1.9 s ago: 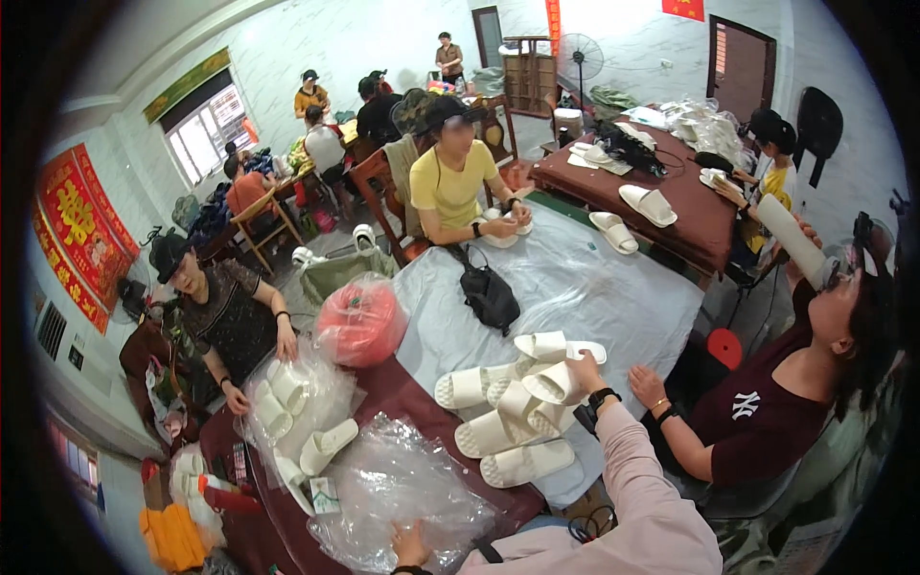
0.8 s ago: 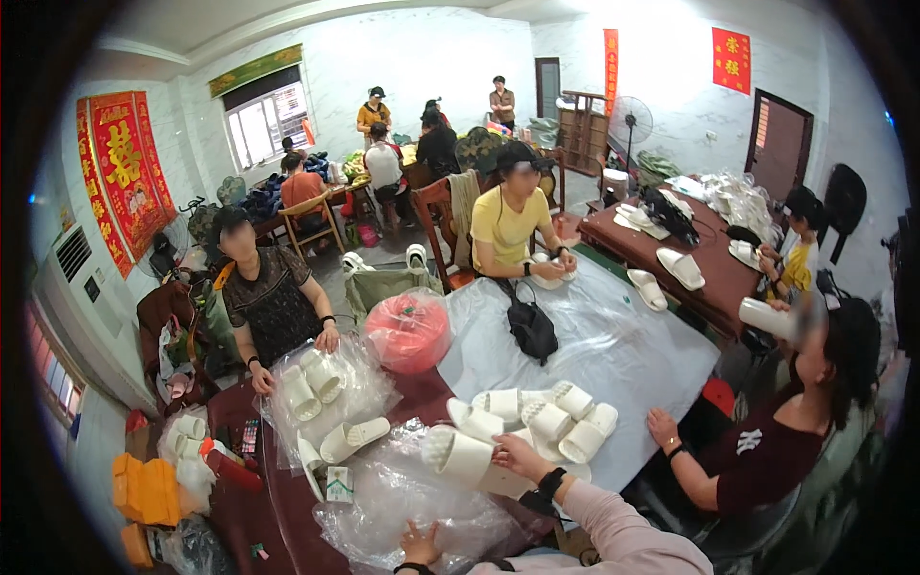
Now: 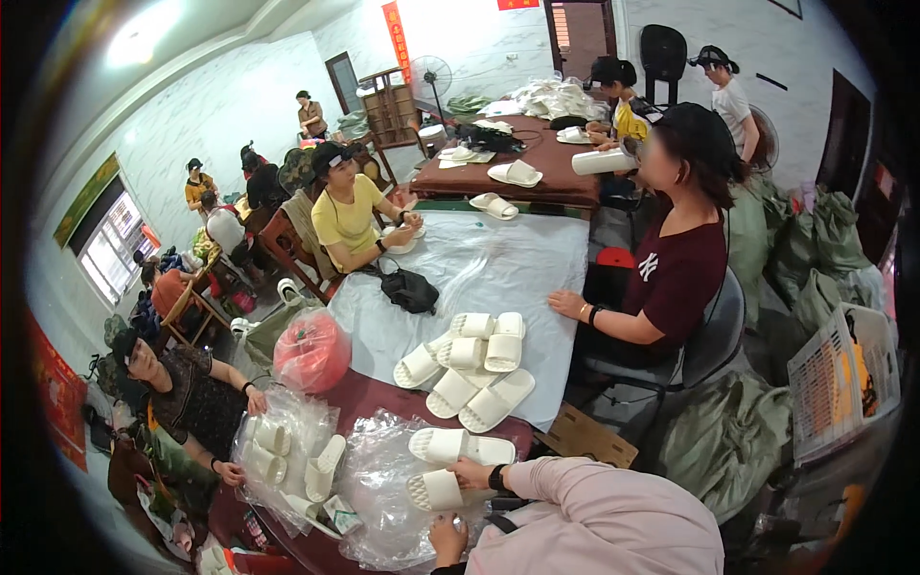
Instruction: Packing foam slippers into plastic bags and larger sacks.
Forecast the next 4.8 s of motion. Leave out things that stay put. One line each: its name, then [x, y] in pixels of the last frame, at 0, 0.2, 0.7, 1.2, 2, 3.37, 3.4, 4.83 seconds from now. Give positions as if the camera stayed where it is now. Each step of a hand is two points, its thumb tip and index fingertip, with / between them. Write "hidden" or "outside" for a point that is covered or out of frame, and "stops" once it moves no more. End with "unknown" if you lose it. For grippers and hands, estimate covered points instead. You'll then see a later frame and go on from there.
white foam slipper: [444, 490] [438, 489] [429, 491] [431, 492] [449, 483] [480, 446] stops
white foam slipper: [460, 447] [455, 446] [444, 447] [432, 449] [449, 438] [520, 446] stops
left hand: [466, 523]/[454, 515] [468, 530]/[453, 516] [465, 523]/[448, 511] [448, 526]/[436, 510] [419, 546]/[412, 532] [574, 472]/[572, 462] [577, 472]/[575, 462] [594, 506]/[587, 505]
right hand: [446, 469]/[447, 464] [438, 467]/[440, 463] [431, 459]/[432, 461] [426, 471]/[423, 469] [443, 473]/[444, 467] [634, 526]/[635, 519] [637, 530]/[640, 521] [725, 435]/[712, 445]

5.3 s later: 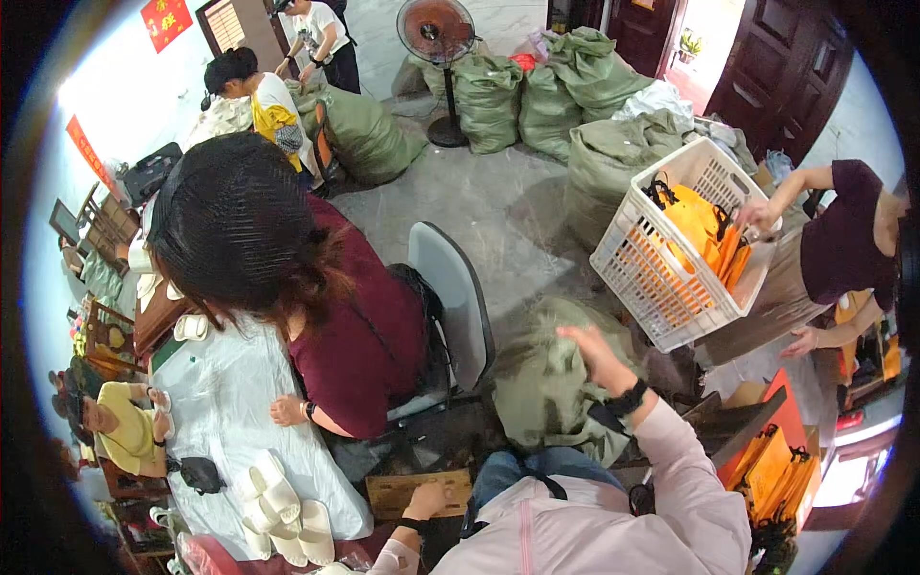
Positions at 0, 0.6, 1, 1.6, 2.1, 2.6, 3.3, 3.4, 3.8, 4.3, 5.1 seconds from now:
full green woven sack: [563, 381] [571, 354] [595, 355] [589, 366] [590, 358] [561, 360] [540, 322] [542, 320] [544, 321] [546, 311] [511, 253]
left hand: [450, 491]/[443, 485] [437, 463]/[435, 457] [442, 477]/[441, 468] [471, 451]/[463, 421] [480, 399]/[484, 402] [459, 431]/[454, 415] [509, 373]/[512, 355] [528, 365]/[530, 349] [560, 366]/[562, 346] [498, 359]/[473, 332] [495, 357]/[460, 335]
right hand: [560, 339]/[560, 337] [638, 277]/[627, 278] [706, 305]/[693, 301] [489, 399]/[493, 398] [565, 387]/[563, 383] [579, 401]/[582, 398] [544, 296]/[541, 309] [554, 340]/[550, 349] [570, 346]/[558, 359] [587, 266]/[582, 265] [537, 271]/[534, 268]

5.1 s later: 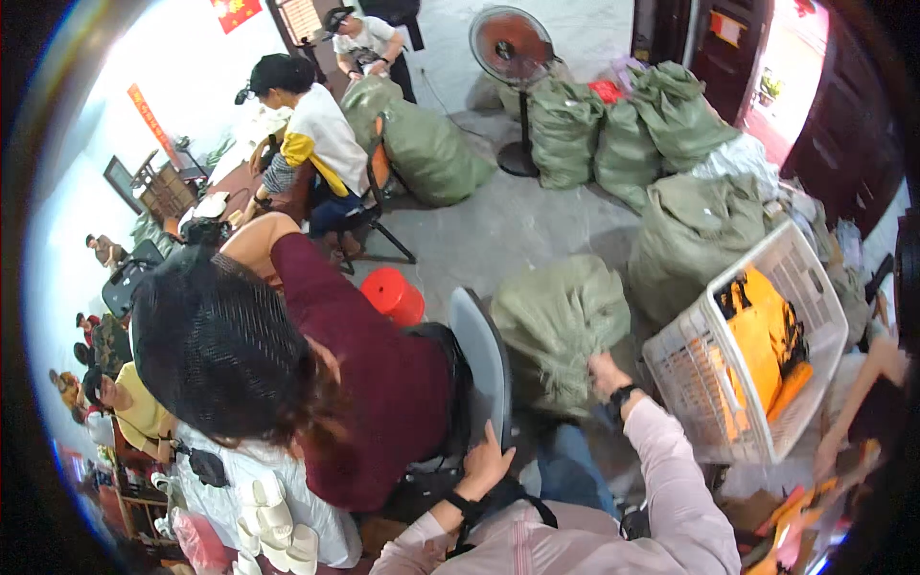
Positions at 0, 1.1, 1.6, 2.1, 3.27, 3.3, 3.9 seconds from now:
full green woven sack: [561, 331] [540, 275] [534, 250] [534, 250] [543, 241] [541, 241] [509, 240]
left hand: [512, 451]/[482, 420] [524, 421]/[494, 390] [523, 420]/[494, 386] [526, 417]/[496, 387] [517, 410]/[502, 411] [515, 404]/[499, 405] [501, 370]/[474, 383]
right hand: [583, 357]/[582, 350] [552, 284]/[546, 280] [578, 314]/[577, 318] [582, 333]/[584, 329] [570, 301]/[595, 298] [568, 299]/[597, 296] [561, 272]/[569, 274]

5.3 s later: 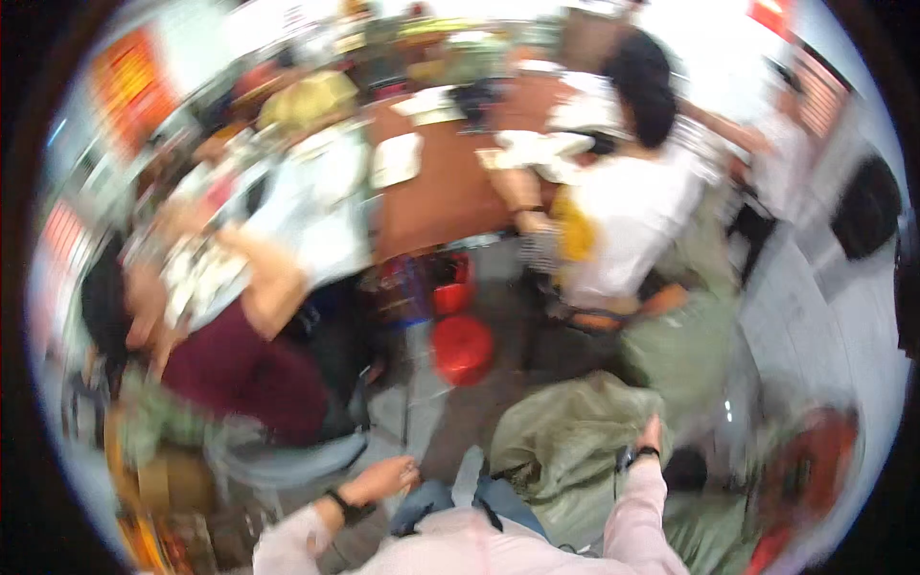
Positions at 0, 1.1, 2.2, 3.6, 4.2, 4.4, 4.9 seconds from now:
white foam slipper: hidden [226, 273] [226, 273] [215, 296] [225, 310] [231, 315] [232, 325]
full green woven sack: [575, 448] hidden [372, 485] [372, 485] hidden hidden hidden
left hand: [412, 478]/[410, 466] [299, 519]/[300, 518] unknown
right hand: [642, 412]/[636, 409] [297, 533]/[306, 527] [163, 454]/[159, 442] [177, 309]/[181, 300] [190, 312]/[197, 300] [194, 307]/[196, 295] [196, 310]/[195, 303]

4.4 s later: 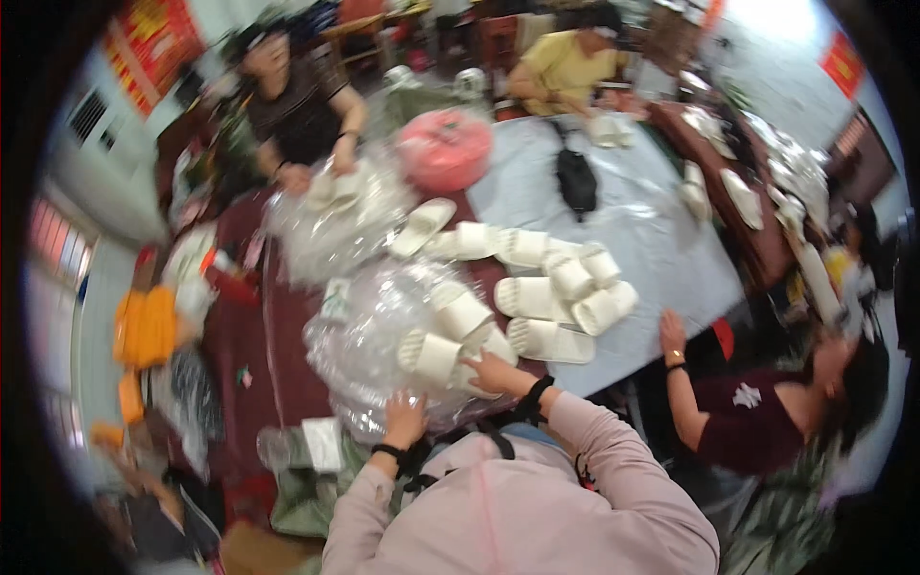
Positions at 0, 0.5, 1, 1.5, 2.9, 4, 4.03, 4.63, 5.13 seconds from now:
white foam slipper: [444, 362] [450, 376] [451, 339] [524, 291] [461, 374] [425, 386] [425, 385] [451, 384] [499, 428]
white foam slipper: [470, 319] [472, 329] [461, 301] [499, 258] [475, 331] [430, 339] [430, 339] [465, 344] [501, 399]
small bundle of labels with green band: [336, 298] [336, 298] [336, 298] [336, 298] [336, 298] [312, 270] [311, 266] [345, 303] [345, 308]
left hand: [427, 417]/[425, 393] [435, 428]/[431, 405] [423, 411]/[427, 400] [430, 388]/[436, 374] [371, 312]/[364, 291] [332, 287]/[304, 268] [329, 281]/[300, 261] [374, 321]/[370, 300] [436, 389]/[431, 361]
right hand: [471, 385]/[458, 360] [462, 386]/[449, 374] [461, 348]/[457, 331] [516, 303]/[513, 283] [472, 374]/[470, 361] [419, 385]/[418, 374] [421, 384]/[419, 371] [453, 384]/[452, 370] [514, 421]/[500, 405]

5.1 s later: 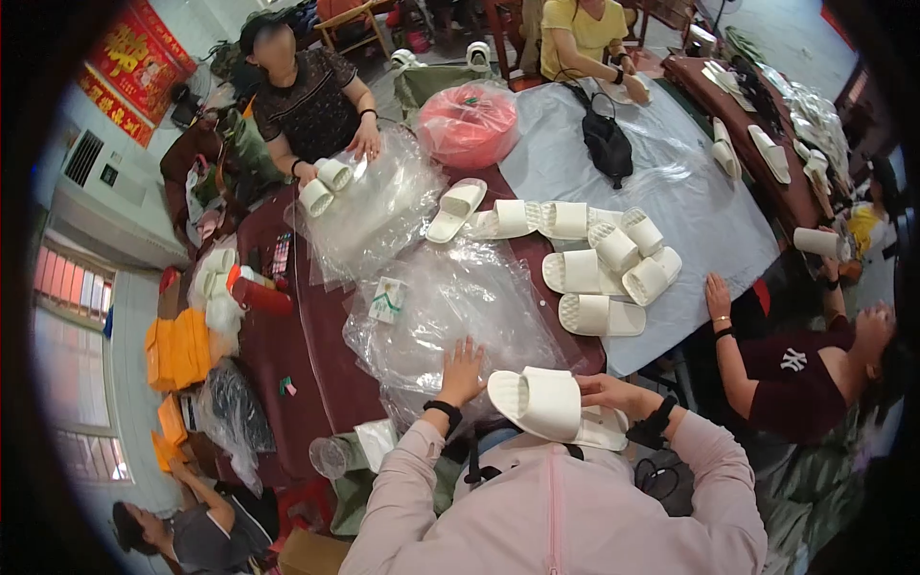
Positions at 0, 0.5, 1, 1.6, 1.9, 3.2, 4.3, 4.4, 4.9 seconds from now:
white foam slipper: [553, 407] [535, 418] [502, 390] [462, 362] [463, 354] [460, 331] [474, 276] [473, 275] [455, 304]
white foam slipper: [561, 382] [521, 380] [517, 346] [505, 337] [504, 331] [501, 298] [539, 265] [537, 264] [505, 290]
clear plastic bag: [448, 323] [448, 323] [440, 327] [457, 332] [462, 331] [468, 305] [506, 272] [502, 272] [475, 292]
left hand: [489, 374]/[481, 346] [458, 375]/[459, 358] [448, 366]/[446, 342] [471, 375]/[473, 347] [475, 386]/[482, 358] [507, 358]/[526, 331] [474, 351]/[484, 320] [471, 361]/[484, 328] [455, 344]/[433, 314]
right hand: [576, 404]/[559, 388] [554, 401]/[534, 396] [526, 388]/[514, 374] [493, 391]/[489, 371] [489, 386]/[487, 370] [492, 360]/[482, 335] [494, 321]/[503, 306] [496, 320]/[503, 302] [474, 333]/[475, 316]

